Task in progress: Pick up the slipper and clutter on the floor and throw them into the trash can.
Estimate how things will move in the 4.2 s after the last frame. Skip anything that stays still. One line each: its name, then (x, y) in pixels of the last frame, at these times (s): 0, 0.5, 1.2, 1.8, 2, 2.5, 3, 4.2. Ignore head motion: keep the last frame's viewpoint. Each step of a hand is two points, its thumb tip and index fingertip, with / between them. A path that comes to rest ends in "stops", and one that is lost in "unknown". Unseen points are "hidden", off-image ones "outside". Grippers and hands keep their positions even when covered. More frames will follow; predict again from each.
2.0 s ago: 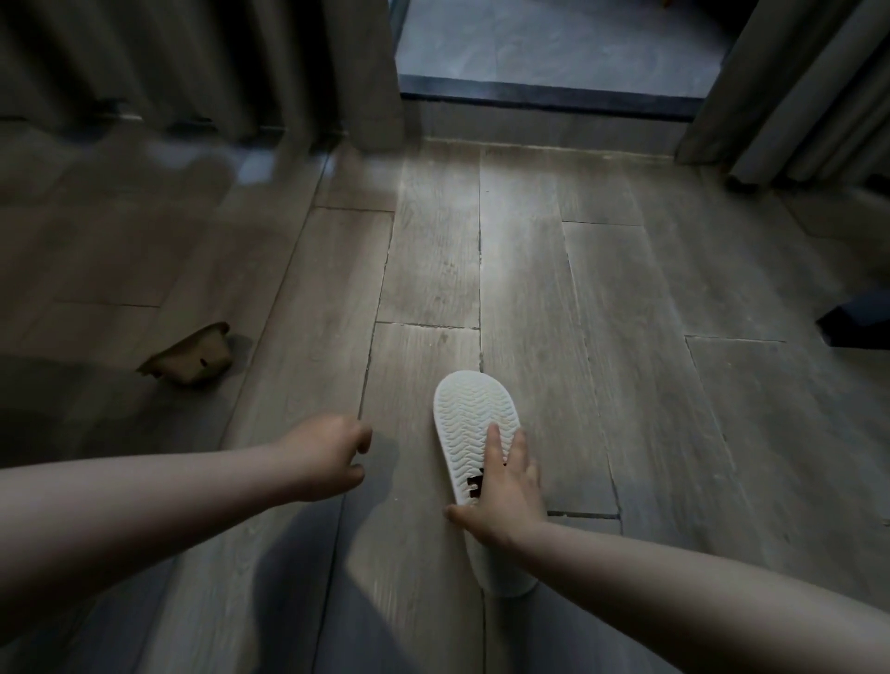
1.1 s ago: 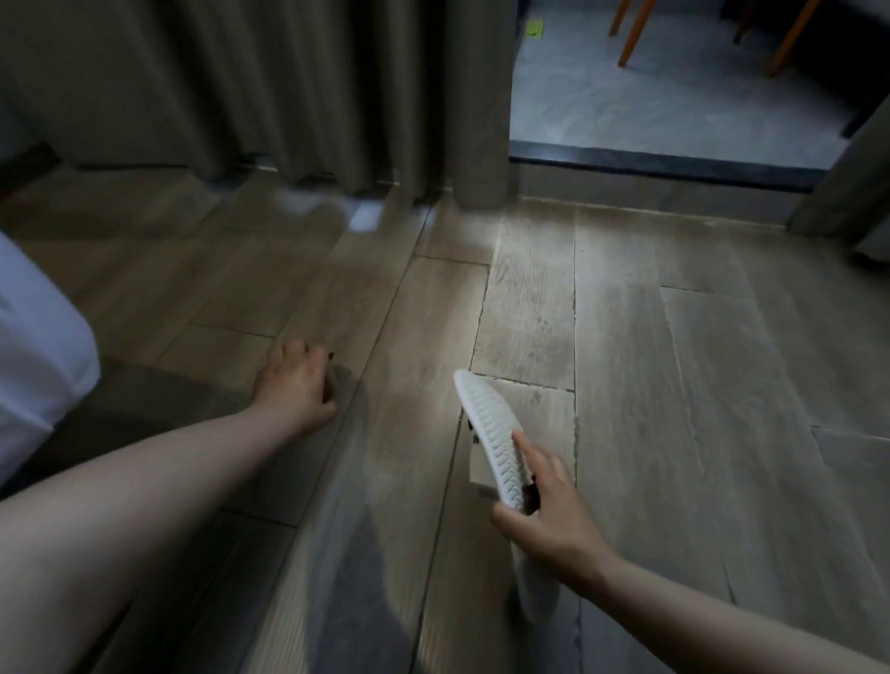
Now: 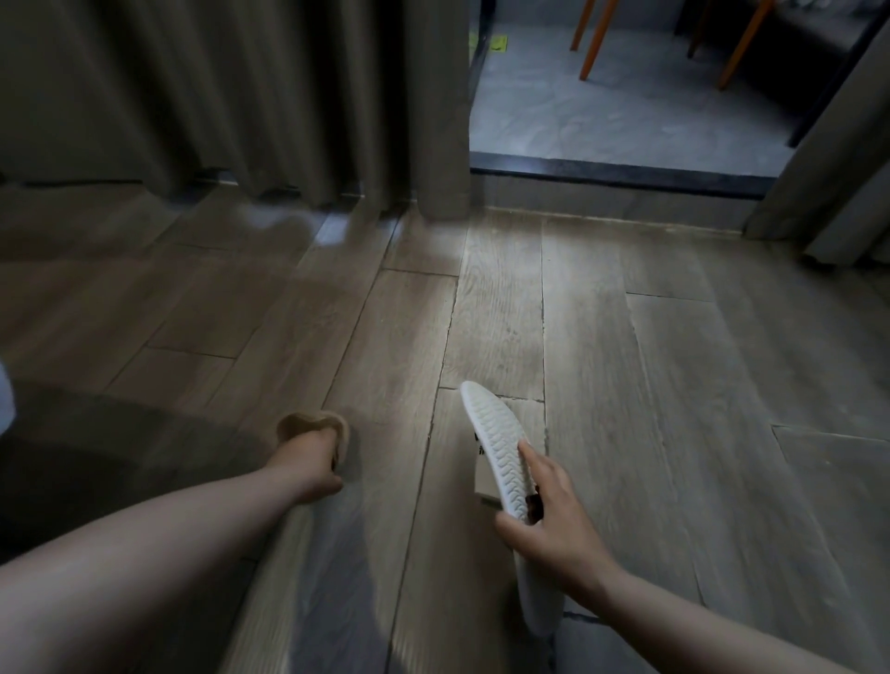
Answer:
white slipper: (513, 497) (526, 495) (606, 427) outside hidden hidden hidden hidden
brown cardboard cup holder: (314, 431) (370, 445) (442, 426) outside hidden hidden hidden hidden
left hand: (343, 478)/(331, 457) (392, 481)/(370, 391) (474, 442)/(442, 375) outside unknown
right hand: (497, 518)/(518, 436) (511, 516)/(530, 435) (592, 445)/(611, 380) outside unknown

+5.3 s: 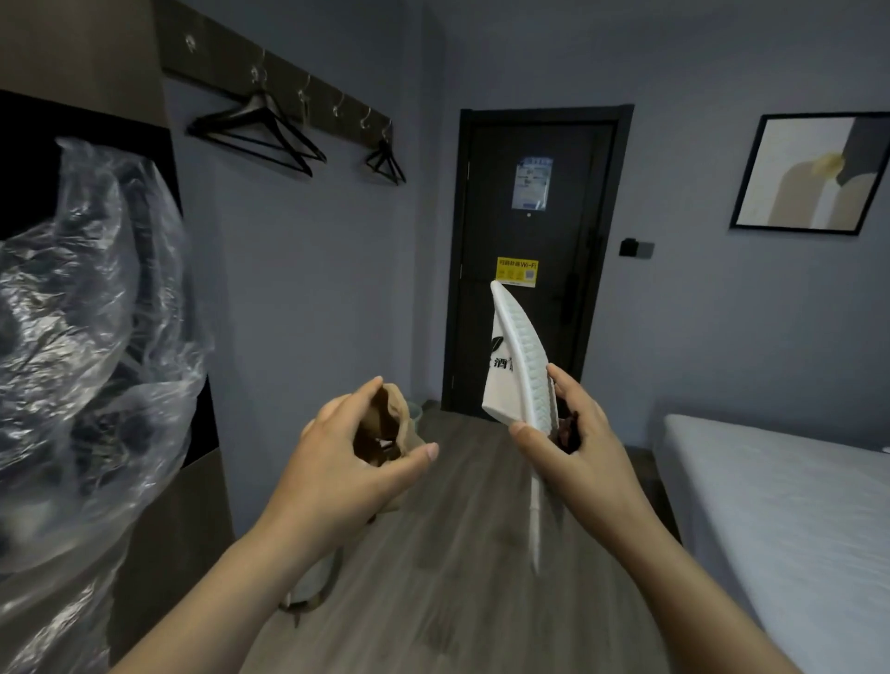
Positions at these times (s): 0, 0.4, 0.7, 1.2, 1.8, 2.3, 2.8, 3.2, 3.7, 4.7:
white slipper: (527, 407) (461, 324) (446, 302) (464, 288) (429, 304) (413, 325) (401, 361) (388, 404) (380, 436) (382, 420)
brown cardboard cup holder: (388, 431) (385, 337) (393, 307) (423, 288) (392, 304) (378, 326) (374, 363) (370, 407) (367, 436) (369, 433)
left hand: (431, 443)/(382, 364) (411, 346)/(384, 306) (413, 318)/(392, 290) (435, 301)/(428, 285) (400, 312)/(395, 306) (387, 330)/(381, 329) (384, 357)/(376, 364) (376, 400)/(370, 406) (374, 427)/(365, 434) (371, 427)/(365, 429)
right hand: (515, 421)/(551, 355) (459, 339)/(485, 300) (446, 317)/(467, 287) (463, 298)/(475, 280) (427, 311)/(434, 302) (411, 329)/(415, 327) (396, 360)/(400, 367) (384, 402)/(388, 405) (373, 434)/(379, 435) (387, 420)/(389, 420)

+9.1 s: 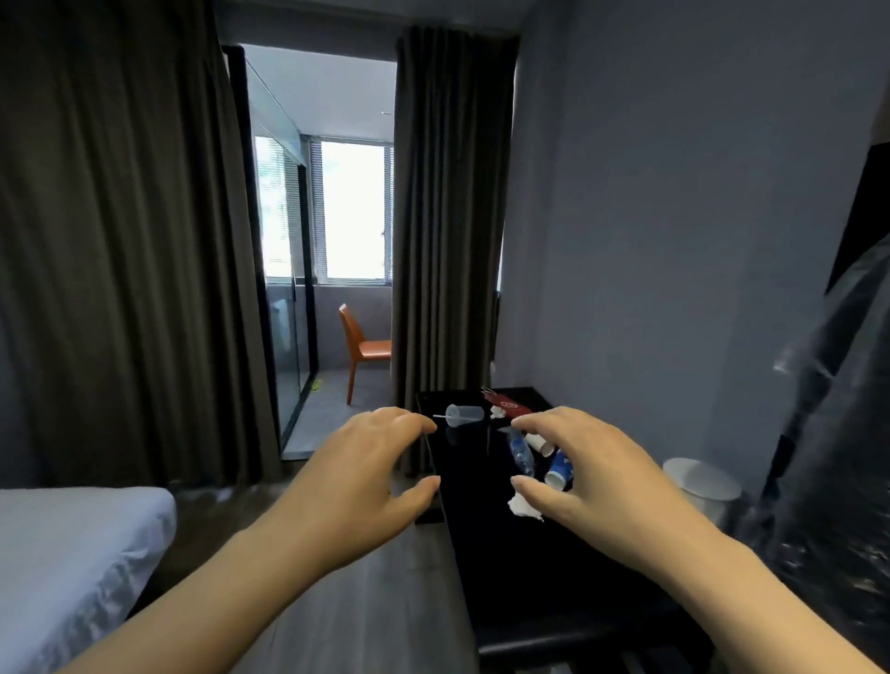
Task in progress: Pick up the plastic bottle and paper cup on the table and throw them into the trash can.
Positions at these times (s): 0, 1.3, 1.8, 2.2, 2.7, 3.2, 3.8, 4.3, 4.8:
clear plastic bottle with blue label: (520, 450) (520, 450) (520, 450) (520, 450) (520, 450) (521, 451) (507, 471) stops
crumpled white tissue: (524, 506) (524, 506) (524, 506) (524, 506) (523, 504) (525, 527) (523, 539) (533, 516) (545, 502)
left hand: (449, 469)/(451, 409) (452, 400)/(460, 390) (493, 410)/(502, 405) (498, 412)/(509, 410) (499, 421)/(512, 420) (511, 431)/(526, 429) (496, 452)/(507, 446) stops
right hand: (507, 472)/(500, 411) (493, 419)/(504, 408) (523, 435)/(536, 429) (520, 439)/(537, 439) (510, 461)/(524, 466) (513, 486)/(530, 488) (520, 500)/(530, 505) (534, 474)/(546, 477) (534, 467)/(538, 467)

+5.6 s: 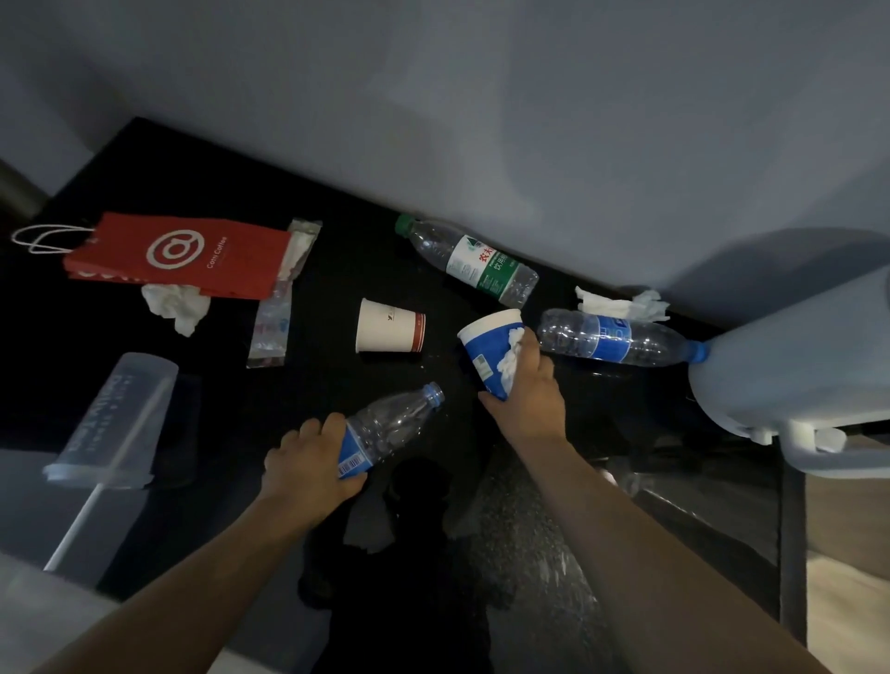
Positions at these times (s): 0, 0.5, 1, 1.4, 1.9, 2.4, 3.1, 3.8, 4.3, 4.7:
clear plastic bottle with blue label: (367, 438) (369, 426) (474, 455) outside hidden hidden hidden hidden hidden hidden
blue paper cup: (498, 359) (513, 435) outside hidden hidden hidden hidden hidden hidden hidden
crumpled white tissue: (510, 360) (551, 436) outside hidden hidden hidden hidden hidden hidden hidden
left hand: (368, 474)/(341, 413) (363, 470)/(338, 419) (492, 530)/(479, 456) unknown
right hand: (480, 395)/(527, 327) (474, 465)/(555, 408) outside unknown

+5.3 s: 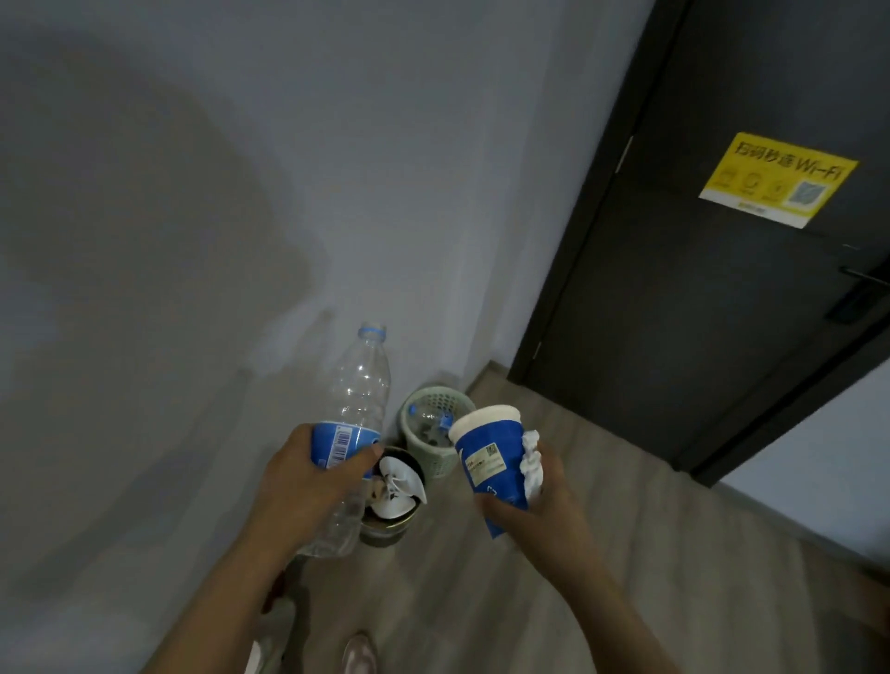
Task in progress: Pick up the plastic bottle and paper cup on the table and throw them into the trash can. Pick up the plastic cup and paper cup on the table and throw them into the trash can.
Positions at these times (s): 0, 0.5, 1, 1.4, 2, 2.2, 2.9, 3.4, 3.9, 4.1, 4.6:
clear plastic bottle with blue label: (348, 442) (353, 418) (358, 479) (359, 499) (360, 489) (381, 469) (453, 416) (453, 416) hidden hidden hidden
blue paper cup: (494, 466) (439, 403) (416, 440) (390, 454) (381, 450) (381, 450) hidden hidden hidden hidden hidden
crumpled white tissue: (531, 466) (463, 410) (429, 443) (400, 456) (388, 450) (388, 450) (388, 450) hidden hidden hidden hidden
left hand: (378, 449)/(347, 441) (375, 406)/(350, 408) (375, 467)/(352, 474) (376, 490)/(357, 493) (375, 481)/(356, 486) (391, 464)/(374, 463) (447, 416)/(438, 408) (435, 395)/(429, 385) (430, 181)/(416, 158) (446, 54)/(423, 21) outside
right hand: (476, 500)/(511, 448) (432, 427)/(455, 400) (410, 456)/(427, 438) (387, 469)/(408, 442) (409, 468)/(412, 460) (435, 461)/(437, 451) (486, 440)/(491, 432) (483, 411)/(488, 398) (477, 207)/(477, 184) (488, 93)/(486, 61) outside

